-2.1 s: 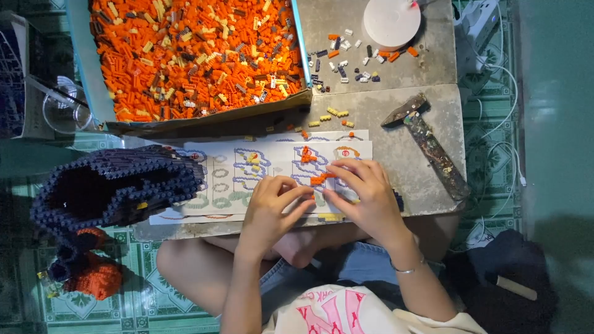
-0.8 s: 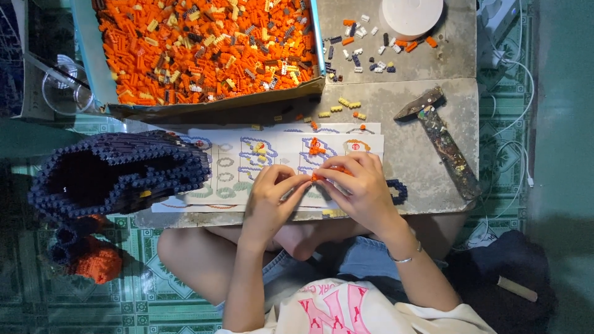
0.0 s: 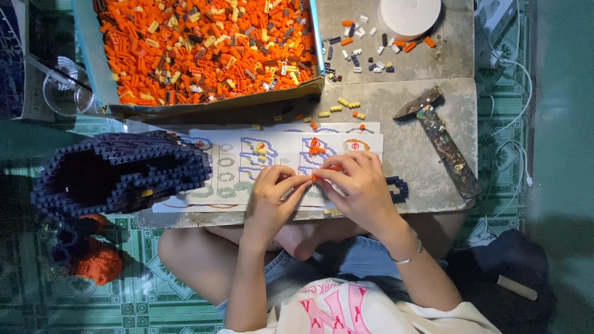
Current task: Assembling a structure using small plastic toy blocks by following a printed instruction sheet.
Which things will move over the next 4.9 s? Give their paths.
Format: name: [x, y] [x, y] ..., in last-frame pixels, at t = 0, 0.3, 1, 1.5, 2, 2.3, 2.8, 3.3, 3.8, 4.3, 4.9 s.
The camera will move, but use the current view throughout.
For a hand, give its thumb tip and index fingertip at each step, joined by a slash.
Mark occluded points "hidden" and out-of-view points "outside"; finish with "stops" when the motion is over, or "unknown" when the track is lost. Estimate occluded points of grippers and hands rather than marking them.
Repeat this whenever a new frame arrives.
right hand: [321, 182]/[317, 174] [320, 183]/[315, 174] [322, 181]/[314, 179] [319, 182]/[317, 182] [319, 181]/[316, 181] [320, 182]/[316, 181] [319, 182]/[314, 181] [318, 182]/[315, 181] [318, 183]/[315, 181] [318, 185]/[313, 182] [307, 210]/[313, 177]

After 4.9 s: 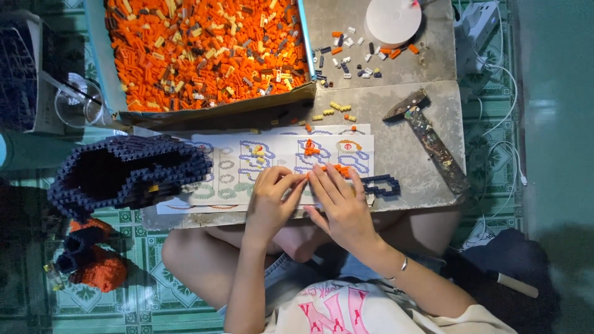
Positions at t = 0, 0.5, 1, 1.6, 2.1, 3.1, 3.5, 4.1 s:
left hand: [305, 183]/[305, 180] [306, 181]/[305, 176] [309, 188]/[314, 169] [307, 184]/[312, 170] [305, 187]/[313, 175] stops
right hand: [303, 208]/[308, 176] [377, 174]/[370, 159] [367, 168]/[359, 147] [366, 157]/[356, 145] [370, 161]/[359, 150] [365, 162]/[354, 148] stops

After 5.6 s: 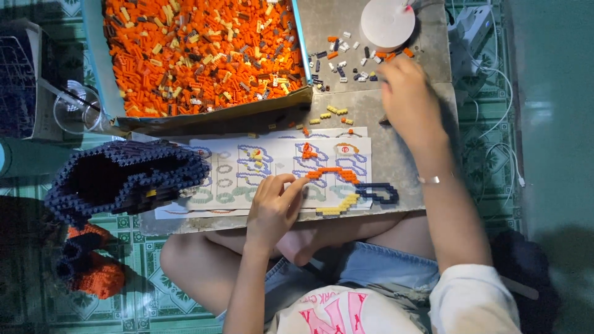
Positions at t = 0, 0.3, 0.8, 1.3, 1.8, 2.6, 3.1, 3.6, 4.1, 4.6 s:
small orange block: [332, 55] [324, 111] [312, 192] [315, 190] [309, 183] [306, 181] stops
left hand: [302, 194]/[305, 178] [293, 192]/[296, 184] [283, 189]/[285, 182] [310, 193]/[310, 188] [306, 190]/[305, 184] [304, 187]/[301, 184] stops
right hand: [387, 85]/[377, 71] [331, 54]/[331, 53] [313, 195]/[309, 192] [322, 185]/[317, 170] [318, 180]/[315, 174] [318, 183]/[312, 177] stops

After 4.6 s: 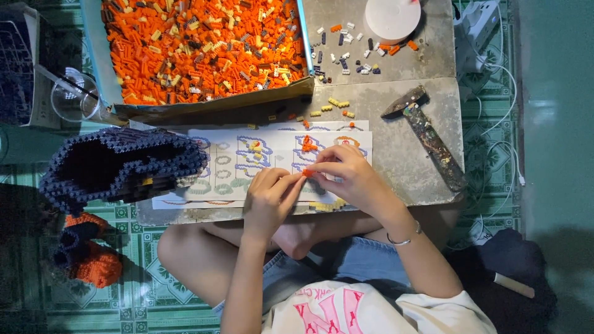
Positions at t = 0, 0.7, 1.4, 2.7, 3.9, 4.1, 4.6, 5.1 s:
curved orange, navy and yellow block assembly: [344, 184] [343, 184] [342, 185] [343, 190] [340, 198] stops

